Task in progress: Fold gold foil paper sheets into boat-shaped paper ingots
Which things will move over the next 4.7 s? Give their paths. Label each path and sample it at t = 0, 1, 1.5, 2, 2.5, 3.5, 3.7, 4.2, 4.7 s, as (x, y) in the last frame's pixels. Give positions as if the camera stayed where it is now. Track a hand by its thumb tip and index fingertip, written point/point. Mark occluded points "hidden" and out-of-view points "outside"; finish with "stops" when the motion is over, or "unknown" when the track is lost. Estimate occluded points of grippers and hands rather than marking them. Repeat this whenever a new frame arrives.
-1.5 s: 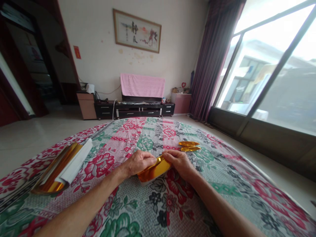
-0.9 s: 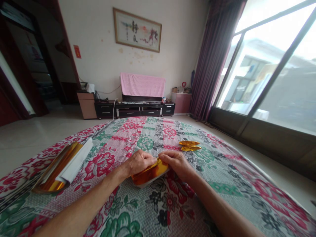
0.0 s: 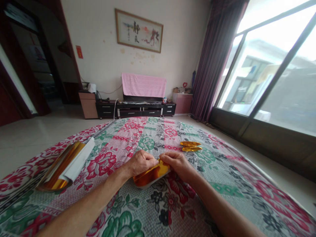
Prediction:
gold foil paper sheet with white back: (152, 173) (153, 171) (154, 171) (154, 171) (155, 171) (158, 167) stops
left hand: (157, 162)/(146, 166) (156, 162)/(143, 166) (155, 162)/(143, 166) (156, 162)/(146, 172) (153, 164)/(146, 175) (150, 165)/(147, 173) stops
right hand: (162, 157)/(162, 163) (162, 157)/(163, 164) (162, 157)/(164, 165) (162, 157)/(164, 164) (163, 157)/(165, 163) (168, 154)/(167, 161) stops

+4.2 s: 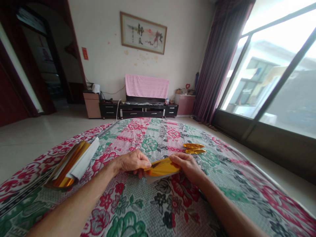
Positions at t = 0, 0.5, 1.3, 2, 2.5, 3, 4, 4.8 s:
gold foil paper sheet with white back: (162, 169) (161, 170) (160, 172) (159, 173) (156, 175) (158, 174) (163, 171) (159, 173)
left hand: (152, 166)/(150, 175) (152, 167)/(149, 174) (150, 170)/(153, 170) (154, 171)/(152, 173) (153, 169)/(151, 173) (154, 169)/(152, 174) (153, 170)/(151, 175) (157, 169)/(156, 171)
right hand: (172, 156)/(171, 164) (171, 158)/(171, 165) (170, 161)/(170, 166) (170, 163)/(165, 166) (161, 163)/(165, 165) (164, 163)/(167, 163) (178, 157)/(174, 155) (164, 164)/(163, 165)

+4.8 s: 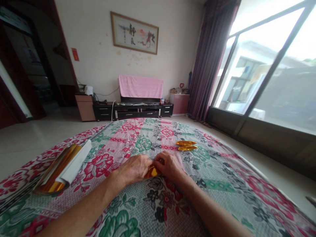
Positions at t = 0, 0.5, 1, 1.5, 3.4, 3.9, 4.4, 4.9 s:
gold foil paper sheet with white back: (153, 171) (151, 171) (150, 170) (150, 170) (159, 161) (161, 160) (158, 160) (156, 162)
left hand: (150, 168)/(149, 169) (144, 169)/(144, 172) (131, 172)/(144, 171) unknown
right hand: (157, 162)/(156, 163) (157, 163)/(156, 166) (157, 162)/(156, 166) (157, 163)/(156, 166) (163, 153)/(156, 153) (161, 157)/(157, 153) (159, 155)/(156, 149) (156, 158)/(155, 153)

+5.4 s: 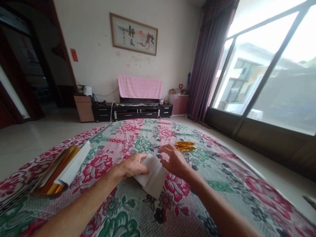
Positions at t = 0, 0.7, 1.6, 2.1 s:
left hand: (149, 172)/(154, 163) (145, 170)/(150, 157) (143, 180)/(151, 171) (143, 180)/(152, 172)
right hand: (164, 160)/(158, 152) (156, 168)/(152, 169) (161, 166)/(154, 166) (173, 168)/(160, 165)

